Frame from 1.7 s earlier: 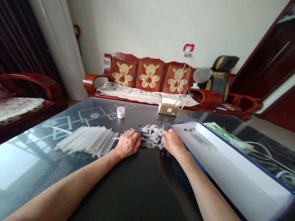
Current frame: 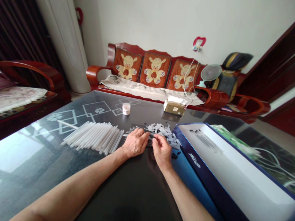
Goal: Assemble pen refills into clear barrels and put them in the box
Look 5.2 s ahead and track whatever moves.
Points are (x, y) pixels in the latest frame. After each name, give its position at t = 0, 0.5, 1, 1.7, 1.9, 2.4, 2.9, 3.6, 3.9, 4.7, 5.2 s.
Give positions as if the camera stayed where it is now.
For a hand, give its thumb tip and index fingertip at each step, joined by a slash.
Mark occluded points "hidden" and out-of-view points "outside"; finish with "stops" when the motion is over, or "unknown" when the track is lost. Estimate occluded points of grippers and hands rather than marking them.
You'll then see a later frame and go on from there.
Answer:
clear pen barrel: (150, 136) (150, 134) (149, 133) (149, 133) (149, 132) (150, 133) (145, 131) (139, 129) (149, 132) (152, 136) (152, 136)
left hand: (148, 138)/(150, 135) (148, 138)/(149, 135) (148, 138)/(149, 137) (149, 139)/(148, 140) (149, 139)/(149, 140) (149, 140)/(149, 140) (149, 137)/(149, 136) (141, 121)/(143, 121) (148, 131)/(149, 126) (150, 141)/(150, 137) (150, 140)/(151, 136)
right hand: (155, 139)/(154, 136) (152, 138)/(152, 135) (151, 138)/(151, 136) (154, 135)/(151, 141) (152, 137)/(151, 138) (152, 137)/(151, 143) unknown

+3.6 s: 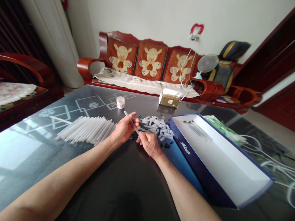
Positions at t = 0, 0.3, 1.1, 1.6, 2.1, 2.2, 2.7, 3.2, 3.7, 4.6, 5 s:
clear pen barrel: (132, 122) (142, 125) (145, 128) (145, 128) (146, 128) (146, 128) (145, 130) (143, 129) (144, 130) stops
translucent pen cap: hidden hidden hidden hidden hidden hidden hidden hidden hidden (160, 127) (152, 128)
left hand: (134, 114)/(136, 114) (141, 124)/(142, 118) (143, 132)/(143, 129) (143, 132)/(144, 128) (144, 134)/(145, 129) (144, 134)/(145, 130) (142, 133)/(140, 134) (142, 132)/(141, 132) (143, 133)/(143, 132) stops
right hand: (141, 132)/(138, 142) (151, 131)/(149, 133) (149, 131)/(151, 132) (146, 133)/(147, 130) (149, 131)/(149, 129) (148, 132)/(148, 129) (147, 132)/(147, 129) (150, 132)/(151, 130) (165, 136)/(162, 136) (161, 129)/(158, 127) (151, 130)/(152, 127)

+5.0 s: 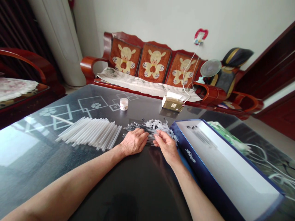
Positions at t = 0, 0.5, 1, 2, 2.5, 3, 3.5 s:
clear pen barrel: (150, 134) (151, 135) (151, 137) (190, 127) (197, 135) hidden hidden
left hand: (148, 138)/(148, 136) (148, 138)/(149, 135) (149, 139)/(145, 140) (145, 134)/(151, 125) (143, 133)/(150, 126) stops
right hand: (156, 135)/(156, 131) (155, 138)/(154, 135) (154, 139)/(153, 136) (193, 132)/(192, 131) (198, 139)/(200, 141) (196, 136)/(195, 137) (198, 136)/(197, 137)

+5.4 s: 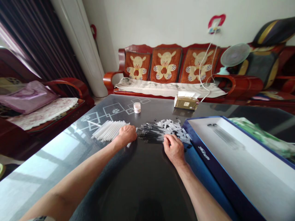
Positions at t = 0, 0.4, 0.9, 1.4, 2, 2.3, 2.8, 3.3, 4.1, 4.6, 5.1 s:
clear pen barrel: hidden (138, 123) (152, 128) (167, 133) (167, 133) (166, 134) (164, 132) (165, 135) (161, 133) stops
black pen refill: hidden hidden hidden hidden (153, 127) (157, 130) (161, 131) hidden hidden hidden hidden
left hand: (135, 133)/(133, 133) (137, 125)/(138, 117) (150, 129)/(151, 125) (146, 127)/(151, 122) (146, 128)/(152, 125) (151, 131)/(156, 129) (158, 138)/(163, 132) (157, 138)/(163, 133) (155, 134)/(160, 129) (155, 135)/(161, 130) (159, 136)/(161, 131)
right hand: (166, 138)/(163, 137) (158, 143)/(156, 142) (157, 144)/(157, 144) (168, 136)/(166, 132) (171, 137)/(167, 131) (169, 136)/(165, 133) (169, 138)/(164, 130) (169, 135)/(167, 133) (182, 139)/(179, 138) (184, 145)/(184, 150) (173, 134)/(172, 134)

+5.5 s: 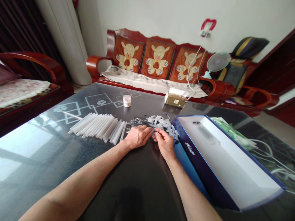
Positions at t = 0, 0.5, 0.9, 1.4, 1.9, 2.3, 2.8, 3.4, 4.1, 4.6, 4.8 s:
clear pen barrel: (153, 131) (153, 132) (153, 131) (152, 130) (152, 131) (152, 130) (152, 129) (149, 124) (137, 115) hidden hidden
left hand: (151, 133)/(152, 130) (152, 135)/(151, 132) (151, 134)/(149, 134) (152, 134)/(149, 135) (152, 135)/(149, 136) (152, 136)/(149, 137) (152, 136)/(149, 136) (150, 129)/(149, 129) (138, 118)/(140, 115) (145, 125)/(146, 121) (146, 126)/(147, 123)
right hand: (156, 132)/(155, 129) (155, 134)/(153, 131) (154, 134)/(154, 130) (155, 132)/(153, 134) (156, 130)/(154, 134) (156, 130)/(154, 138) (156, 130)/(154, 138) (162, 128)/(157, 132) (152, 136)/(150, 135) (169, 132)/(167, 131) (171, 135)/(167, 134)

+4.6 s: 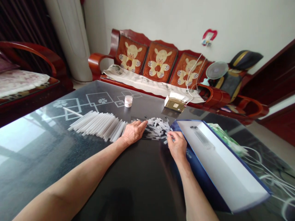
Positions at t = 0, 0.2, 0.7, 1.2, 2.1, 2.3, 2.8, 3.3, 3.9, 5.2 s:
clear pen barrel: hidden hidden hidden (152, 132) (151, 135) (151, 135) (151, 135) (178, 123) (199, 137) hidden
translucent pen cap: hidden hidden (165, 139) (157, 135) (155, 134) (155, 134) (154, 135) hidden hidden hidden
left hand: (146, 127)/(147, 123) (146, 128)/(147, 125) (148, 130)/(148, 127) (150, 135)/(152, 131) (151, 136)/(147, 138) (151, 136)/(147, 138) (151, 136)/(147, 136) (147, 131)/(153, 123) (146, 131)/(151, 127) (125, 137)/(126, 137)
right hand: (169, 135)/(167, 134) (170, 138)/(167, 137) (166, 139)/(163, 138) (160, 134)/(161, 131) (155, 136)/(156, 134) (154, 135)/(155, 134) (153, 136)/(155, 135) (188, 131)/(187, 129) (202, 138)/(206, 141) (167, 142)/(165, 142)

